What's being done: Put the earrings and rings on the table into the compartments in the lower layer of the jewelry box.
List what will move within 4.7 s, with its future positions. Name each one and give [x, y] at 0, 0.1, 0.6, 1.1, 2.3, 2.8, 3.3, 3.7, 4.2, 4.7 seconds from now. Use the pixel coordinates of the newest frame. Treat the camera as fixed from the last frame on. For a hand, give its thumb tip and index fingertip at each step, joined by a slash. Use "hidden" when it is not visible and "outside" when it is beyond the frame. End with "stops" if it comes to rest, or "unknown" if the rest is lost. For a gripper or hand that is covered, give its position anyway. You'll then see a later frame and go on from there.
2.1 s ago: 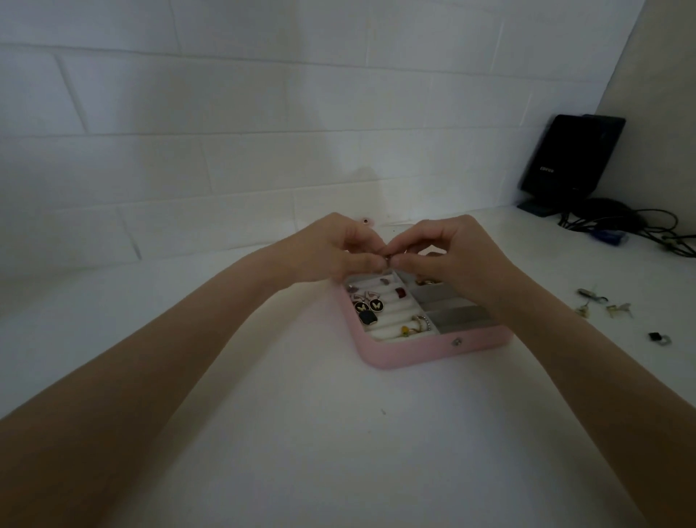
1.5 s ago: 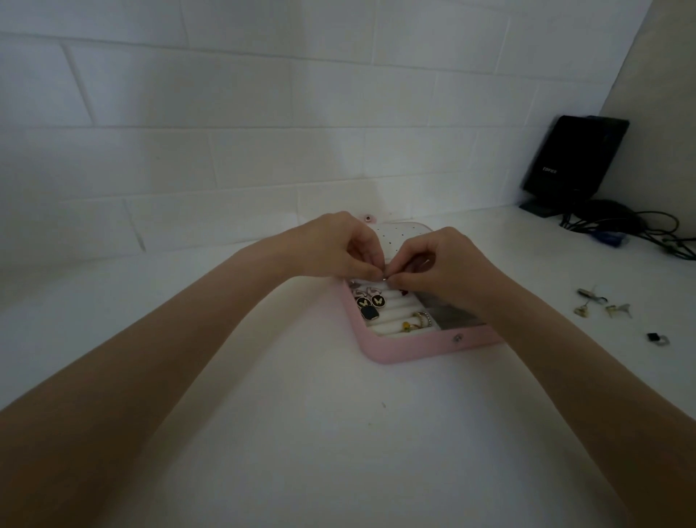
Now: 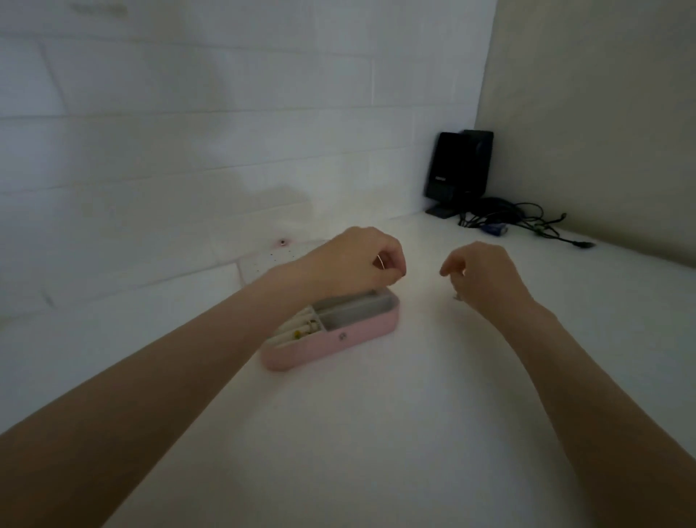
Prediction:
gold openwork drop earring: [457, 296] [457, 296] [424, 265] [397, 244] [299, 315] [305, 325] [305, 326] [309, 325] stops
left hand: [398, 268]/[405, 273] [411, 274]/[418, 279] [413, 273]/[416, 264] [397, 246]/[398, 244] [283, 299]/[284, 293] [292, 318]/[287, 308] [290, 319]/[283, 310] [304, 328]/[299, 324] stops
right hand: [459, 266]/[442, 266] [468, 283]/[454, 280] [427, 259]/[424, 269] [399, 249]/[395, 249] [297, 315]/[285, 313] [297, 324]/[288, 321] [291, 324]/[284, 322] [302, 318]/[297, 318] [305, 328]/[294, 323] [307, 328]/[296, 325]

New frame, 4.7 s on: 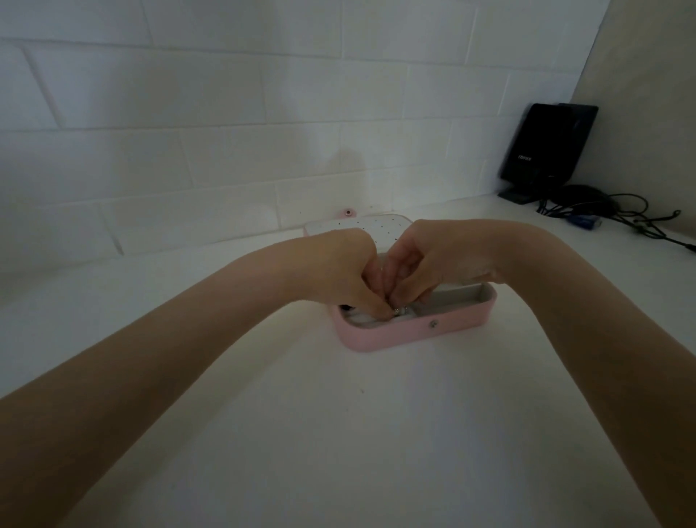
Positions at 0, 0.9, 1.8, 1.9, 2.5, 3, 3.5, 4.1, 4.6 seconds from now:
large black and gold earring: hidden hidden hidden hidden hidden hidden [590, 276] [550, 268] [533, 239]
left hand: [395, 312]/[378, 308] [390, 311]/[367, 301] [375, 317]/[372, 318] [372, 316]/[369, 316] [372, 312]/[371, 312] [364, 311]/[367, 313] [521, 273]/[516, 279] [531, 266]/[545, 265] [525, 242]/[527, 238]
right hand: [393, 309]/[381, 304] [391, 307]/[372, 297] [384, 307]/[374, 300] [384, 307]/[374, 297] [382, 304]/[379, 301] [383, 312]/[380, 301] [557, 230]/[535, 242] [551, 265]/[539, 261] [534, 232]/[527, 232]

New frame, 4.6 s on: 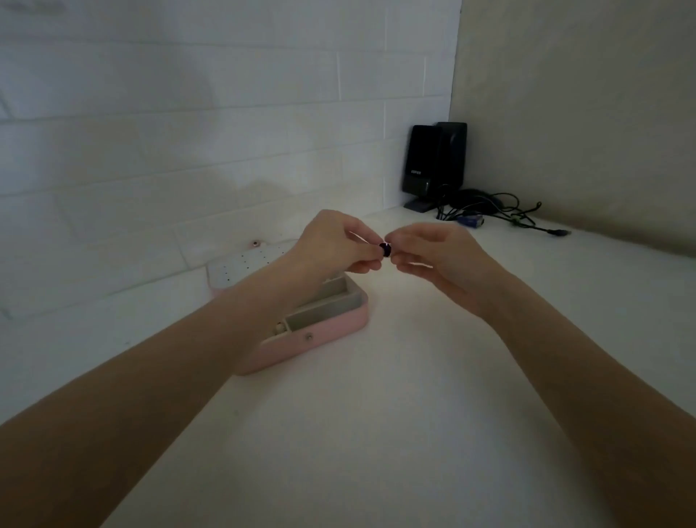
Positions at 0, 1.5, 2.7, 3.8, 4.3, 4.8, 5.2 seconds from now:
large black and gold earring: [385, 249] [244, 323] stops
black square earring with loop: [486, 299] [486, 299] [481, 299] [255, 271] [226, 268] [227, 276] [229, 290]
left hand: [385, 252]/[385, 249] [245, 325]/[232, 319] [440, 298]/[459, 288] [268, 279]/[260, 283] [228, 275]/[229, 267] [233, 283]/[231, 276] [214, 289]/[216, 284]
right hand: [391, 242]/[385, 243] [247, 328]/[239, 324] [478, 283]/[475, 278] [264, 272]/[259, 271] [242, 267]/[236, 264] [235, 276]/[228, 270] [238, 288]/[226, 282]

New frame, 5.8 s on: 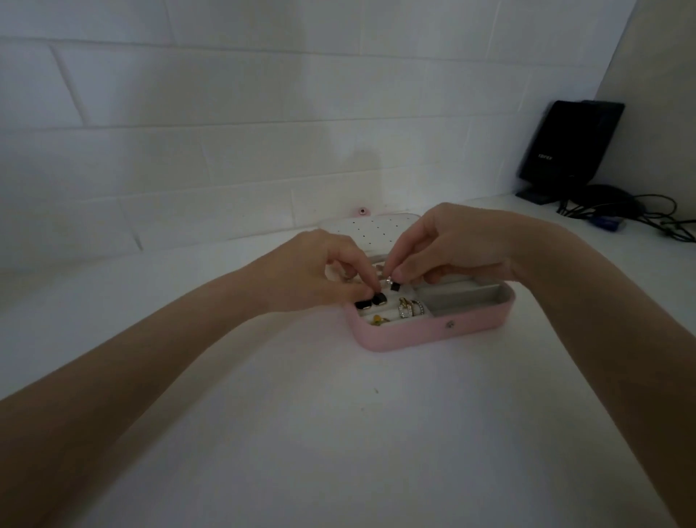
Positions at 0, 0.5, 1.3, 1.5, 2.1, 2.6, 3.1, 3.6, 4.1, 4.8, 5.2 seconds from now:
black square earring with loop: [394, 285] [391, 291] [392, 297] stops
black square earring with loop: hidden hidden hidden hidden hidden hidden hidden [599, 295] [568, 293] [534, 258] [534, 261]
silver stud earring: hidden hidden hidden hidden hidden hidden hidden hidden hidden [520, 262] [528, 283]
silver stud earring: [620, 291] [620, 291] [620, 291] [620, 291] [620, 291] [620, 291] [616, 294] [612, 298] [559, 314] stops
left hand: [379, 296]/[387, 292] [381, 292]/[390, 284] [381, 296]/[383, 289] [380, 296]/[385, 291] [380, 297]/[385, 290] [378, 298]/[386, 291] [425, 240]/[428, 243] [563, 277]/[575, 284] [530, 264]/[550, 268] [519, 265]/[528, 256] [525, 266]/[538, 257]
right hand: [395, 286]/[385, 280] [389, 291]/[382, 287] [387, 293]/[384, 294] [390, 292]/[384, 295] [392, 289]/[385, 290] [383, 296]/[382, 293] [445, 231]/[425, 242] [605, 297]/[595, 289] [546, 281]/[543, 283] [533, 257]/[530, 251] [530, 294]/[521, 294]

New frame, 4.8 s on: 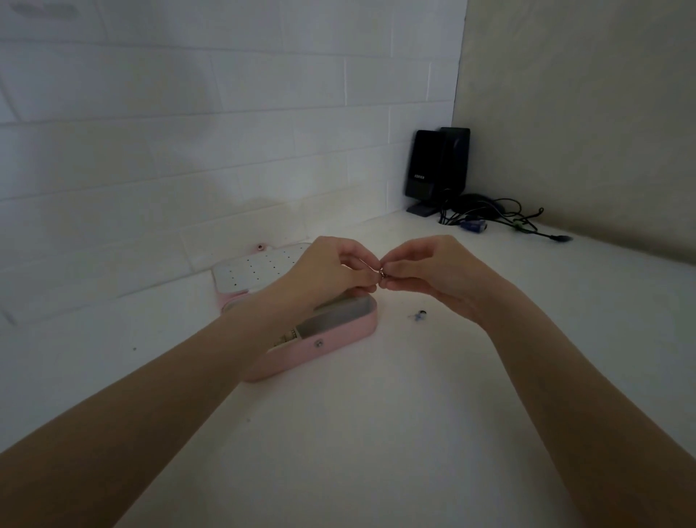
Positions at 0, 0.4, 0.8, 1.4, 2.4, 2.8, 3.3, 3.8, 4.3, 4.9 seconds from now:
black square earring with loop: [382, 273] [381, 275] [382, 277] [288, 262] [274, 311] [278, 318] [282, 324] stops
silver stud earring: [380, 277] [392, 293] [403, 309] [403, 309] [403, 309] [403, 309] [403, 309] [403, 309] [403, 309] [413, 308]
left hand: [376, 280]/[380, 272] [379, 280]/[385, 272] [374, 275]/[378, 268] [284, 264]/[282, 252] [267, 316]/[270, 311] [272, 315]/[272, 313] [274, 319]/[270, 320] [273, 313]/[269, 315] [320, 273]/[323, 276] [411, 304]/[414, 293]
right hand: [385, 271]/[381, 267] [399, 301]/[391, 303] [375, 256]/[368, 263] [287, 257]/[284, 254] [278, 319]/[275, 319] [274, 321]/[268, 317] [279, 323]/[274, 320] [288, 317]/[274, 314] [327, 280]/[318, 278] [416, 303]/[411, 300]

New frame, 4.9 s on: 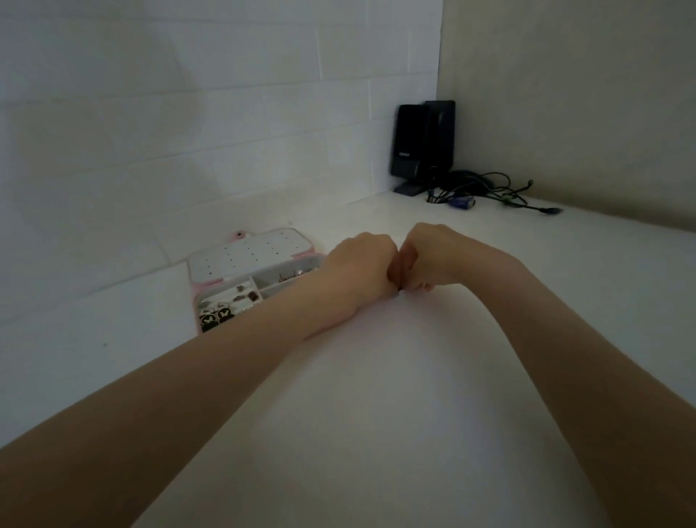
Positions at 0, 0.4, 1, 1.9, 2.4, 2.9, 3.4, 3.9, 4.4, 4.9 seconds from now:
silver stud earring: [398, 288] [369, 247] [241, 237] [207, 295] [209, 299] [210, 301] [216, 300] hidden hidden hidden
silver stud earring: [387, 293] [387, 293] [387, 293] [387, 293] [387, 293] [387, 293] [387, 293] [387, 293] [372, 274] [282, 215]
left hand: [395, 284]/[398, 273] [361, 250]/[371, 239] [244, 241]/[246, 229] [191, 292]/[209, 292] [196, 296]/[210, 294] [198, 300]/[210, 296] [196, 283]/[206, 284] [353, 267]/[365, 272] [349, 252]/[361, 250] [294, 226]/[298, 220]
right hand: [401, 283]/[396, 280] [375, 226]/[364, 238] [246, 247]/[244, 244] [220, 291]/[209, 294] [222, 297]/[210, 300] [219, 300]/[210, 301] [221, 269]/[214, 274] [376, 279]/[373, 278] [369, 264]/[370, 268] [284, 211]/[291, 222]

